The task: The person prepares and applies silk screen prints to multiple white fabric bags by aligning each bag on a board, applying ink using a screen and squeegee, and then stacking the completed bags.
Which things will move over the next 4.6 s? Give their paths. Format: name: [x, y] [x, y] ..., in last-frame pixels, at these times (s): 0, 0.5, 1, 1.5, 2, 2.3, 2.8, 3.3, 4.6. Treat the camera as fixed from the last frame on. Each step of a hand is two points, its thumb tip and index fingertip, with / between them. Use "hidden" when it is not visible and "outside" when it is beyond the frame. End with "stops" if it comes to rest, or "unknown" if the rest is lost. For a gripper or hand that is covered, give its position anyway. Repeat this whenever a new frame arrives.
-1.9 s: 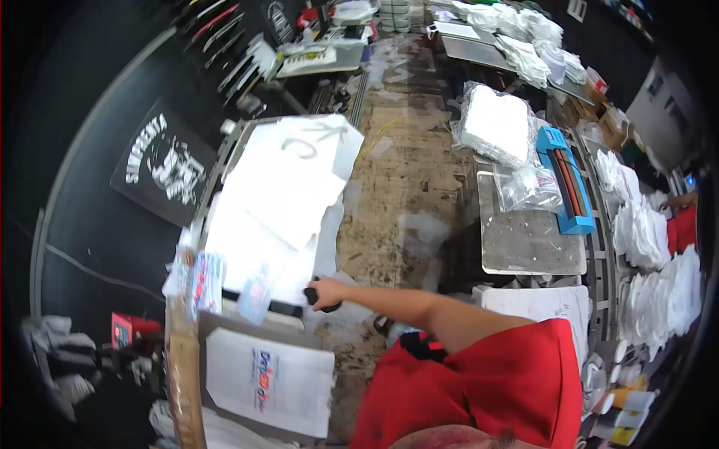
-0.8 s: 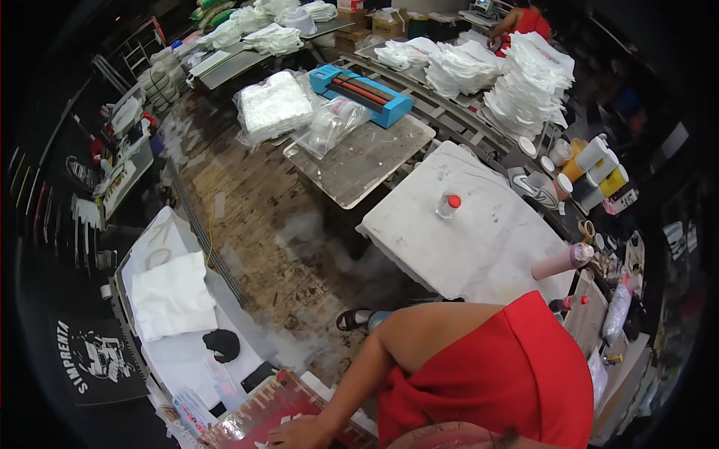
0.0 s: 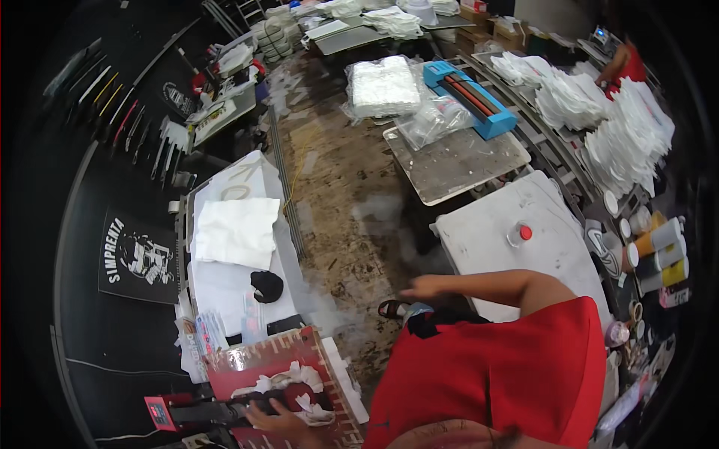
red heat press lid with handle: [281, 391] [292, 379] stops
left hand: [270, 400]/[251, 401] [249, 402]/[247, 406] [249, 402]/[248, 409] [247, 400]/[247, 404] [247, 391]/[247, 397] [248, 401]/[247, 408] stops
right hand: [398, 295]/[417, 299] [447, 303]/[451, 320] [446, 303]/[452, 320] [447, 304]/[449, 321] [451, 305]/[454, 322] [442, 303]/[447, 318] [450, 297]/[454, 312] [447, 295]/[450, 312] [427, 301]/[432, 312]

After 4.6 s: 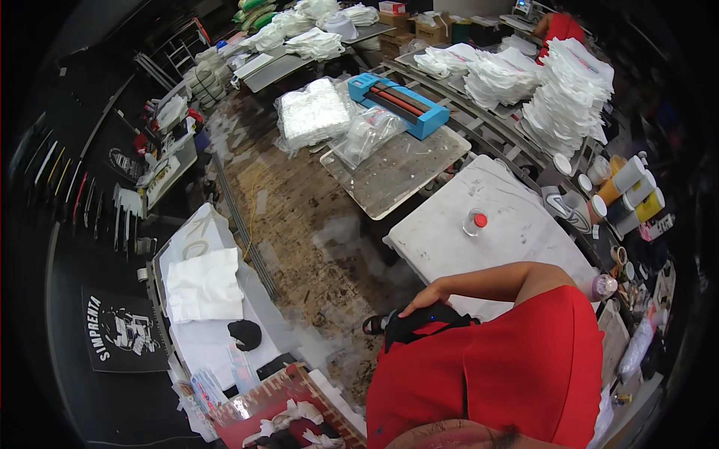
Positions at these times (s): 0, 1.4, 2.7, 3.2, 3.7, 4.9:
red heat press lid with handle: [283, 418] [277, 441] outside stops
white fabric bag: [337, 402] [337, 402] [345, 412] [342, 418] [332, 423] outside
left hand: [259, 446]/outside outside [385, 436]/[387, 434] [386, 431]/[383, 427] [380, 430]/[377, 426] outside
right hand: [399, 314]/[409, 322] [336, 442]/[316, 426] [321, 370]/[328, 368] [331, 364]/[335, 362] [323, 372]/[321, 369] outside

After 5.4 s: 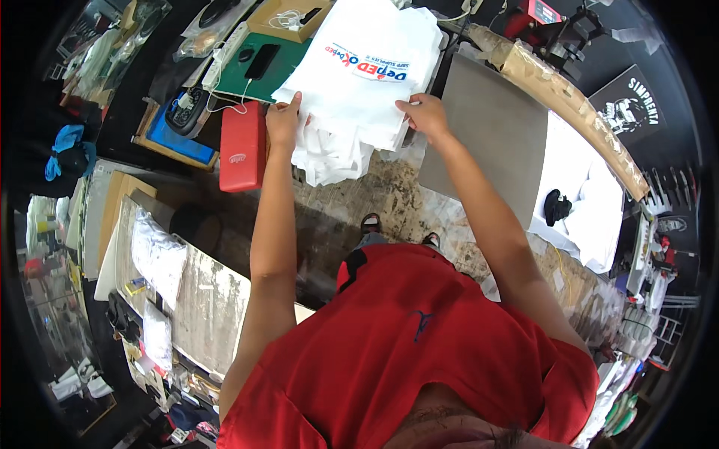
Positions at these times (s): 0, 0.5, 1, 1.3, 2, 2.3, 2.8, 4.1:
white fabric bag: [362, 67] [366, 70] [362, 62] [380, 78] stops
white fabric bag: [595, 230] [595, 230] [595, 230] [595, 230] [616, 238] [573, 266] [572, 293] [479, 160]
left hand: [301, 95]/[291, 99] [318, 134]/[312, 142] [311, 107]/[310, 111] [437, 196]/[430, 195] [572, 228]/[564, 239] [577, 258]/[577, 256] [555, 289]/[568, 266] [443, 142]/[430, 137]
right hand: [397, 101]/[405, 103] [408, 117]/[412, 123] [544, 214]/[541, 213] [571, 244]/[576, 247] [614, 256]/[611, 256] [540, 316]/[534, 314] [586, 299]/[585, 294] [521, 165]/[526, 170]

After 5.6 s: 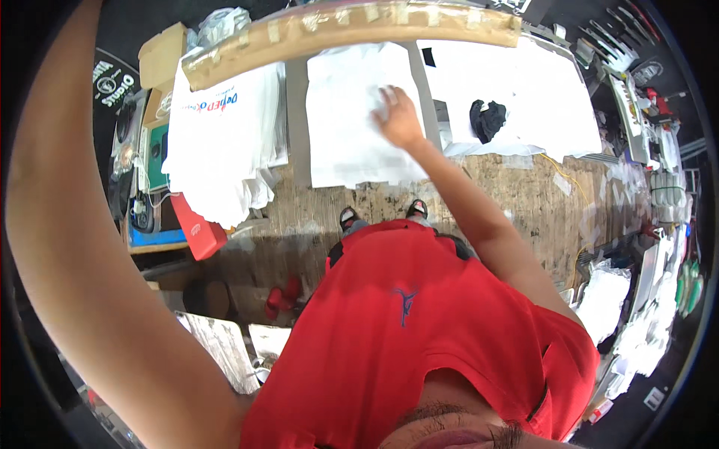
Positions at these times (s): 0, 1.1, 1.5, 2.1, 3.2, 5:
red heat press lid with handle: [348, 25] [413, 110] [405, 83] [403, 72] [341, 44] [341, 44]
white fabric bag: [362, 116] [401, 181] [401, 181] [401, 181] [401, 181] [369, 150]
clear logo transfer film: hidden hidden hidden [442, 94] [538, 199] [423, 208]
left hand: outside [407, 104]/[384, 98] [382, 141]/[372, 145] [366, 156]/[362, 157] [434, 207]/[429, 186] [317, 185]/[317, 188]
right hand: [374, 109]/[385, 87] [487, 193]/[487, 199] [485, 110]/[486, 116] [470, 90]/[476, 84] [535, 173]/[539, 157] [423, 200]/[424, 197]

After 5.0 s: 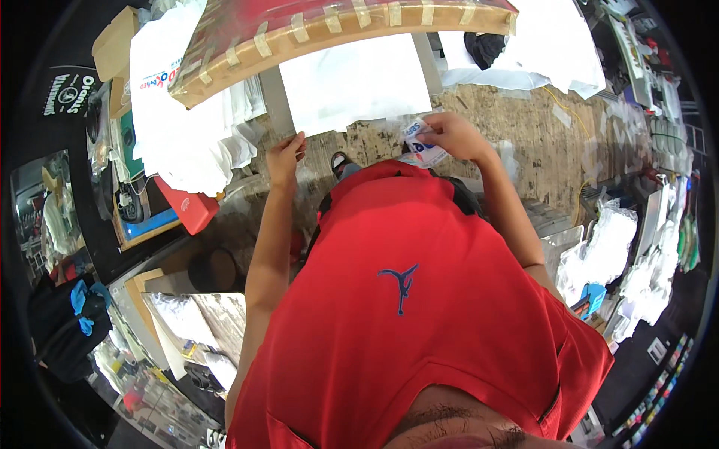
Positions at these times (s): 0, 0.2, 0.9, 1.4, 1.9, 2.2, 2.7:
white fabric bag: [354, 84] [352, 79] [351, 67] [346, 56] stops
clear logo transfer film: [424, 141] [384, 153] [347, 32] stops
left hand: [301, 130]/[302, 133] [292, 127]/[295, 133] [328, 92]/[316, 81] [359, 66]/[336, 41] [359, 67]/[347, 44] stops
right hand: [422, 132]/[423, 129] [384, 149]/[379, 139] [383, 15]/[392, 11] [367, 66]/[381, 34] [370, 65]/[388, 34] stops

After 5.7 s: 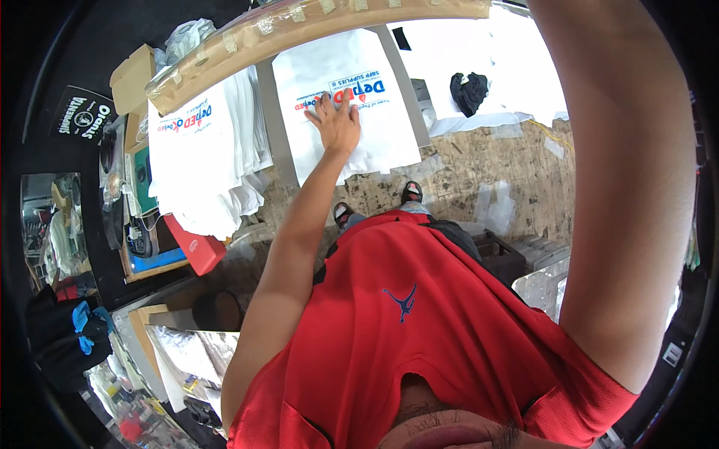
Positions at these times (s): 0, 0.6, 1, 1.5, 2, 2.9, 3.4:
black cloth: [469, 93] [469, 93] [469, 93] [469, 93] [469, 93] [471, 105] [379, 139]
red heat press lid with handle: hidden hidden hidden [342, 51] [352, 67] [357, 80] [341, 74]
left hand: [355, 105]/[346, 88] [355, 105]/[344, 88] [360, 216]/[346, 193] [372, 128]/[360, 86] [368, 122]/[352, 85] [353, 115]/[349, 108] [384, 135]/[383, 107]

